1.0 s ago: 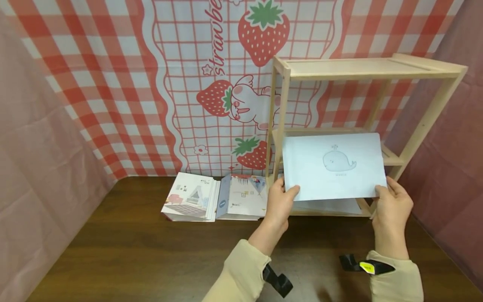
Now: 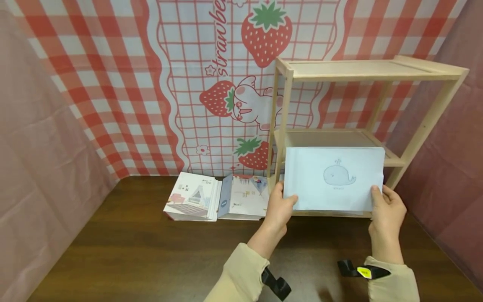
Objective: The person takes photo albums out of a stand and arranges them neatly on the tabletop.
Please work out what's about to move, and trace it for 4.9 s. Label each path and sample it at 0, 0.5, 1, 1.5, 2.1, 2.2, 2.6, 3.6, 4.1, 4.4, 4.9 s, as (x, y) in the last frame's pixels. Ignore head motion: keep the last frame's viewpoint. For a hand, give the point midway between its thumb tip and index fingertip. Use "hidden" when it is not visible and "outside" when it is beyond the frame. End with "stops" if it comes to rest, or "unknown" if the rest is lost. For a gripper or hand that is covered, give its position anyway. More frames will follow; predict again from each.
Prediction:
light blue whale photo album: (333, 179) (330, 185) (329, 187) (324, 189) (314, 191) (313, 191) (304, 193) (284, 191) (275, 193) (270, 194) (265, 197)
left hand: (299, 188) (296, 193) (295, 196) (292, 198) (286, 200) (284, 200) (278, 201) (258, 193) (248, 190) (244, 189) (239, 190)
right hand: (380, 184) (372, 184) (373, 183) (369, 183) (360, 184) (359, 184) (350, 185) (330, 188) (319, 191) (315, 193) (308, 194)

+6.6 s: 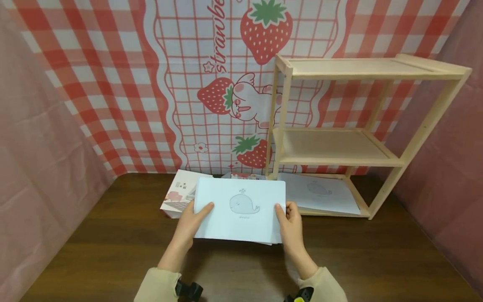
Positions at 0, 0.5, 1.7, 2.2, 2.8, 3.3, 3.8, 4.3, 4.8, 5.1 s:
light blue whale photo album: (239, 210) (231, 216) (221, 230) (216, 231) (204, 234) (198, 237) (192, 239) (192, 241) stops
left hand: (214, 201) (206, 207) (196, 217) (191, 218) (178, 220) (170, 223) (165, 225) (165, 227) stops
right hand: (282, 205) (274, 210) (261, 214) (257, 216) (244, 218) (238, 220) (235, 226) (234, 230) (235, 229) (239, 227)

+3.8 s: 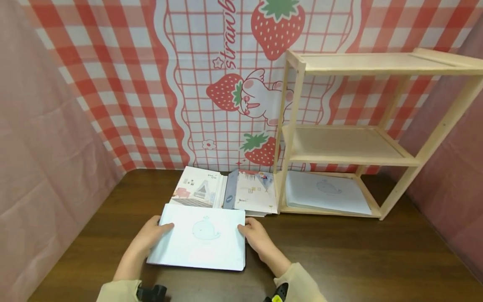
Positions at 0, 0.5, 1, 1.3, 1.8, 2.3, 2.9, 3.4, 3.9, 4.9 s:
left hand: (173, 221) (173, 223) (172, 224) (172, 226) (172, 226) (171, 227) (170, 226) (169, 220) (168, 214) (221, 209)
right hand: (243, 224) (242, 228) (243, 227) (246, 225) (248, 226) (249, 228) (247, 228) (250, 226) (257, 221) (289, 212)

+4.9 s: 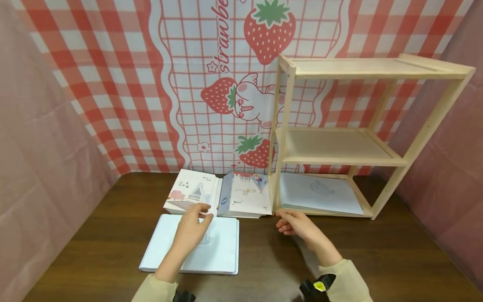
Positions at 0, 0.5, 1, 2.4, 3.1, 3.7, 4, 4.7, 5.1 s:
left hand: (216, 210) (240, 218) (260, 219) (287, 212) (292, 210) (293, 209) (294, 208) (297, 212) (298, 213)
right hand: (283, 213) (303, 209) (314, 207) (340, 200) (356, 203) (360, 205) (360, 205) (362, 207) (366, 207)

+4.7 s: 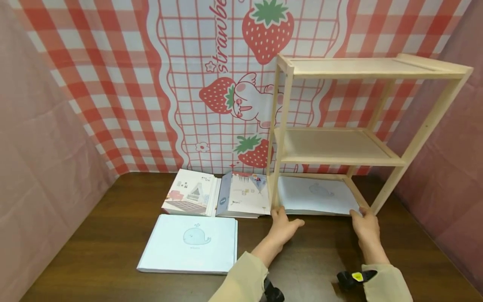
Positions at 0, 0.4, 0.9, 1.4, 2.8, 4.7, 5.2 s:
light blue whale photo album: (318, 195) (319, 195) (319, 196) (319, 197) (318, 207) (320, 224) (323, 229)
left hand: (296, 211) (297, 213) (298, 215) (297, 215) (288, 217) (286, 224) (288, 225)

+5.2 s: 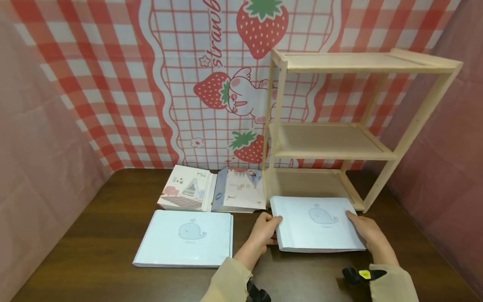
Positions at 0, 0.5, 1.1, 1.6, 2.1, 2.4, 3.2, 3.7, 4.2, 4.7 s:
light blue whale photo album: (317, 222) (316, 227) (304, 229) (295, 231) (290, 232) (287, 233) (284, 236) (283, 237) (283, 238) hidden
left hand: (283, 219) (280, 225) (267, 228) (259, 229) (252, 231) (251, 231) (247, 231) stops

